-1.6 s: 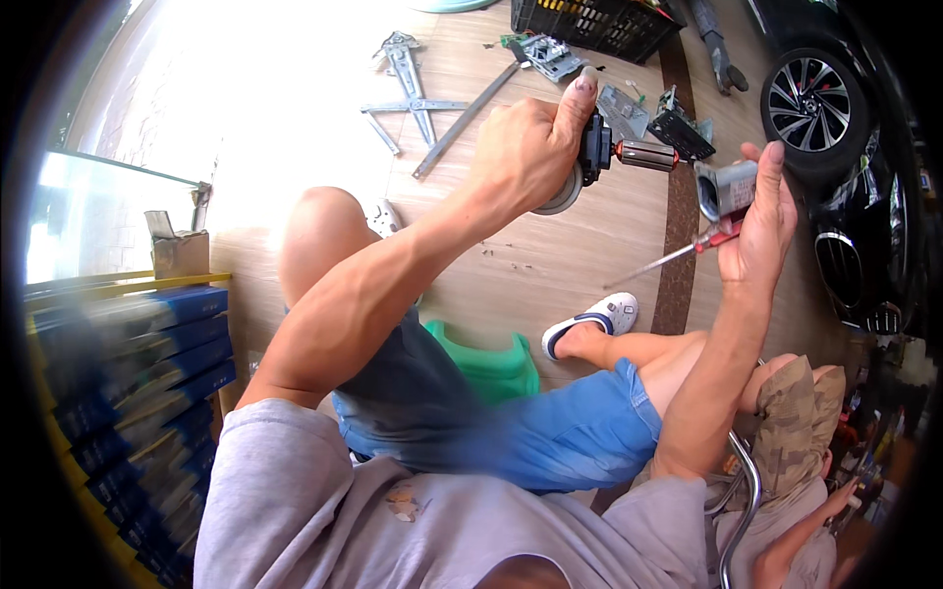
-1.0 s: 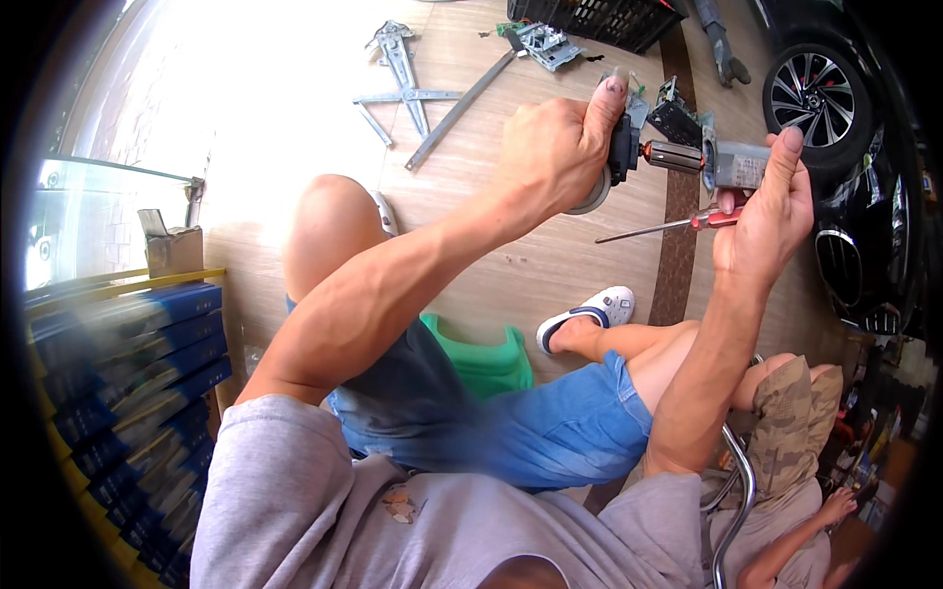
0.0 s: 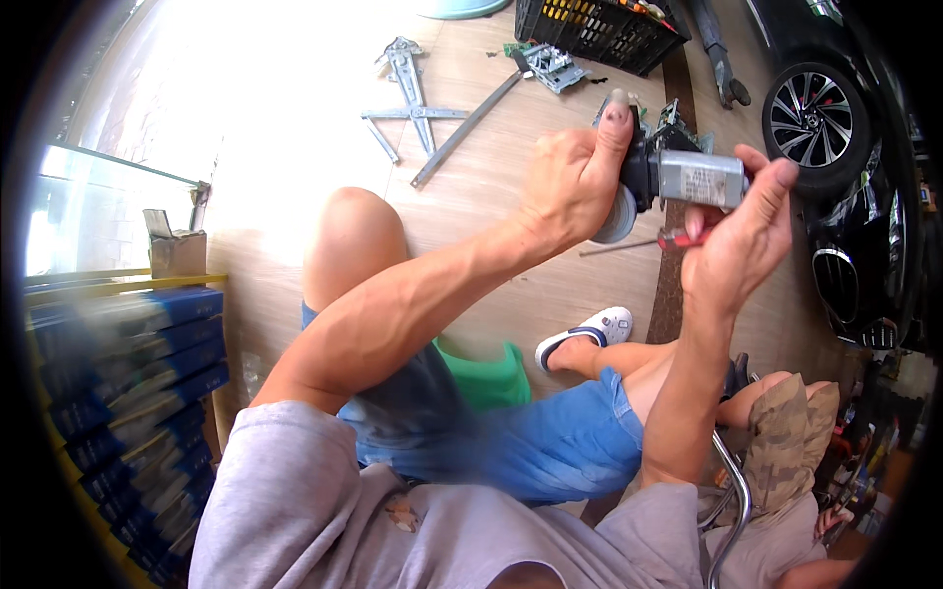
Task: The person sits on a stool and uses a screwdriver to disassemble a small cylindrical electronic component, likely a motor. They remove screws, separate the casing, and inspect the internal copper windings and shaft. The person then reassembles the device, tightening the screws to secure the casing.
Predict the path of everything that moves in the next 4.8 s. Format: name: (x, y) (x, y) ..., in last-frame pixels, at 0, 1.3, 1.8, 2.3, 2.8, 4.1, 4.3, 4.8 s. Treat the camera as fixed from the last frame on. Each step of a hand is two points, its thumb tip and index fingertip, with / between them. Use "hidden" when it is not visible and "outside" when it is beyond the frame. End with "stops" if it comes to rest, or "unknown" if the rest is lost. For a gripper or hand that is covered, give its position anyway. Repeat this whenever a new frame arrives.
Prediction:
black motor gearbox with copper-wound rotor: (638, 172) (632, 207) (630, 218) (640, 214) (636, 206) (666, 195) (657, 195) (670, 194)
silver metal motor casing: (700, 178) (676, 278) (693, 250) (701, 232) (692, 218) (711, 223) stops
red-handled screwdriver: (662, 240) hidden hidden (671, 319) (641, 301) (659, 280) (665, 276) (661, 283)
left hand: (623, 107)/(605, 173) (614, 137)/(631, 191) (635, 167)/(642, 163) (666, 129)/(602, 191) (656, 115)/(592, 182) (663, 122)/(613, 186) (662, 111)/(604, 187) (667, 120)/(614, 185)
right hand: (791, 162)/(735, 152) (619, 299)/(717, 261) (661, 260)/(702, 215) (684, 232)/(684, 201) (693, 206)/(676, 185) (700, 225)/(717, 177) (694, 227)/(718, 175) (716, 207)/(709, 174)

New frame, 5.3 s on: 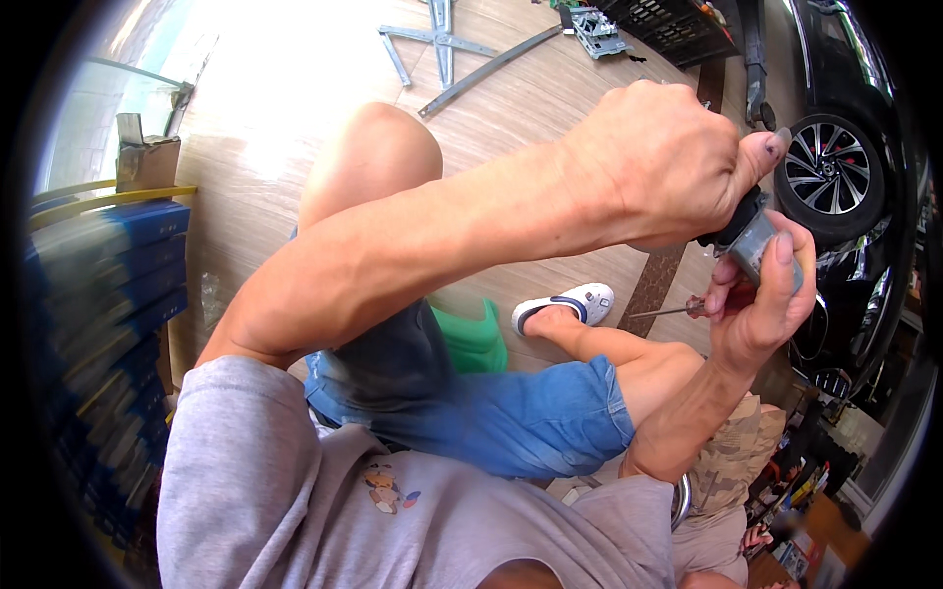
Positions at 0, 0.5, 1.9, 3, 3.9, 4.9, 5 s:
black motor gearbox with copper-wound rotor: (738, 219) (727, 226) (705, 229) (693, 195) outside (644, 157) (645, 141)
silver metal motor casing: (762, 250) (769, 267) (756, 274) (833, 346) (857, 381) (563, 232) (558, 233)
red-handled screwdriver: (691, 308) (719, 314) (727, 283) (819, 440) (809, 393) (541, 266) (536, 264)
left hand: (777, 149)/(683, 177) (769, 153)/(681, 188) (749, 166)/(661, 193) (747, 141)/(647, 168) outside (647, 35)/(668, 166) (642, 34)/(664, 160)
right hand: (787, 231)/(761, 211) (783, 231)/(758, 226) (758, 248)/(735, 245) (769, 229)/(746, 235) (845, 344)/(825, 331) (571, 211)/(561, 221) (563, 215)/(557, 222)

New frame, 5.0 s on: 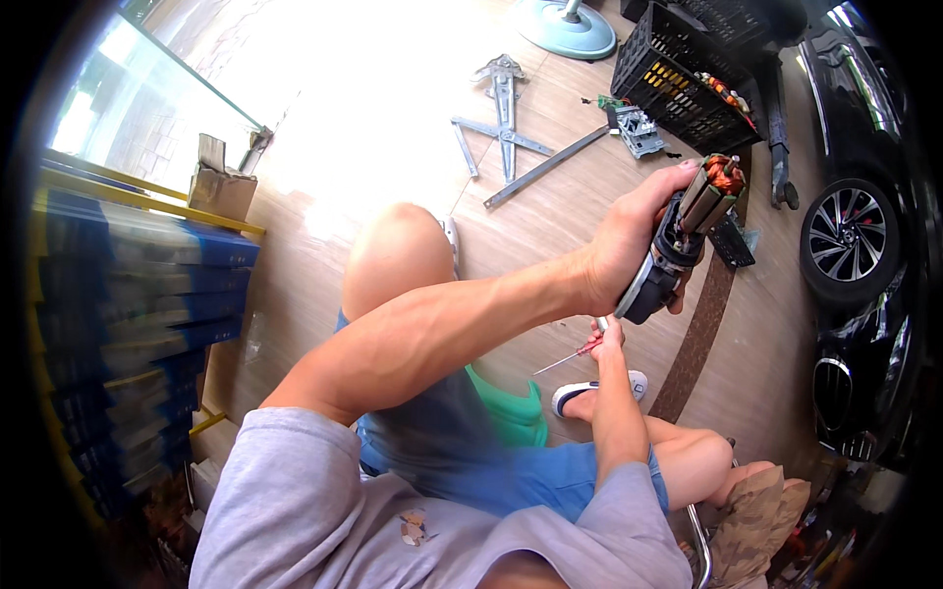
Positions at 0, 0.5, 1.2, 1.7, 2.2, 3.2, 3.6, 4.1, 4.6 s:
black motor gearbox with copper-wound rotor: (676, 243) (697, 260) (734, 286) (733, 293) (746, 310) (736, 302) (730, 327) (748, 350) (750, 333)
silver metal motor casing: (603, 322) (609, 347) stops
red-handled screwdriver: (581, 350) (575, 371) stops
left hand: (677, 163)/(689, 256) (701, 177)/(707, 268) (741, 202)/(740, 266) (743, 226)/(734, 284) (763, 243)/(755, 303) (737, 212)/(749, 291) (738, 268)/(729, 304) (744, 302)/(743, 333) (747, 298)/(747, 317)
right hand: (607, 307)/(602, 314) (609, 343)/(600, 354) (855, 305)/(838, 204) (780, 295)/(804, 250) (796, 316)/(817, 265) (809, 250)/(807, 253) (851, 281)/(834, 249) (869, 346)/(865, 300) (859, 327)/(847, 291)

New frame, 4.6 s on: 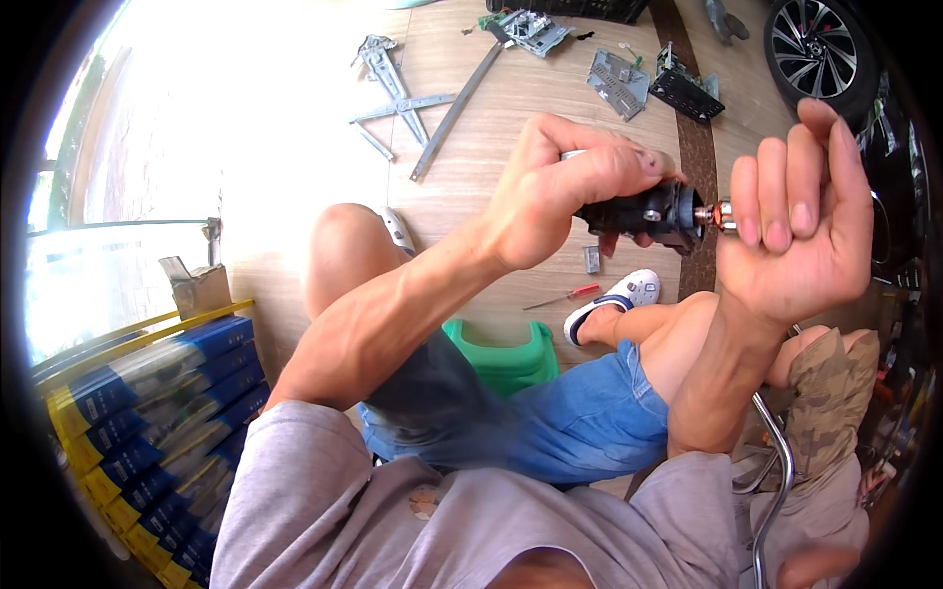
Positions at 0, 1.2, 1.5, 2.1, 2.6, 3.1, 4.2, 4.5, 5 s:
black motor gearbox with copper-wound rotor: (666, 214) (625, 247) (621, 248) (659, 233) (669, 244) (645, 212) (663, 235) (622, 280) (616, 214)
left hand: (640, 165)/(672, 186) (569, 184)/(632, 218) (569, 173)/(641, 215) (603, 170)/(653, 198) (653, 199)/(673, 207) (626, 177)/(648, 177) (594, 87)/(686, 181) (657, 195)/(666, 281) (628, 124)/(640, 190)
right hand: (852, 142)/(801, 85) (847, 162)/(771, 85) (853, 176)/(784, 93) (852, 159)/(809, 100) (835, 132)/(792, 98) (784, 95)/(742, 82) (864, 161)/(831, 151) (797, 211)/(722, 227) (708, 131)/(674, 86)

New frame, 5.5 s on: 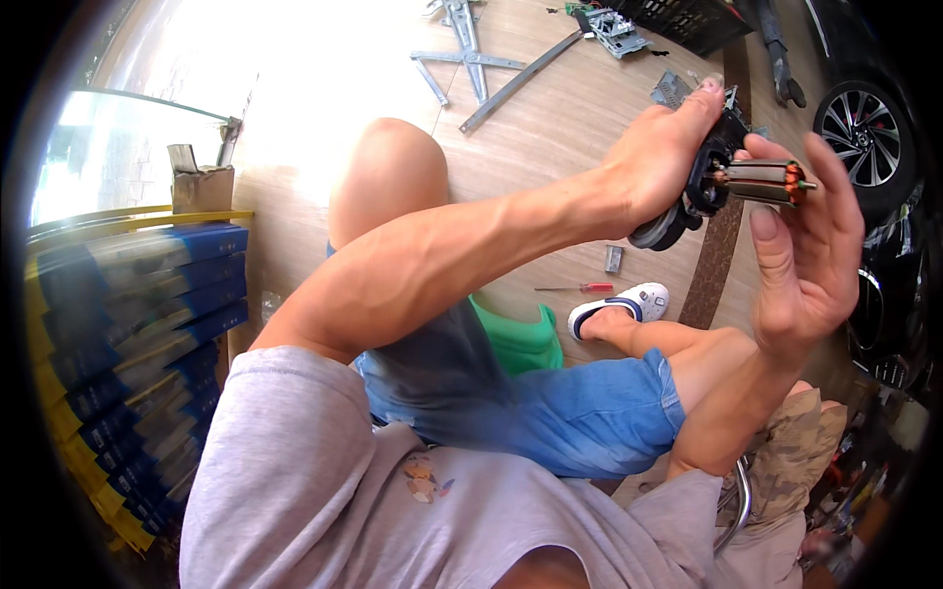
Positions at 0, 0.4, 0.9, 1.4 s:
left hand: (713, 80)/(725, 150) (715, 69)/(705, 150) (716, 63)/(701, 151) (713, 79)/(729, 151)
right hand: (754, 215)/(792, 139) (736, 199)/(790, 156) (742, 197)/(787, 150) (717, 188)/(773, 146)

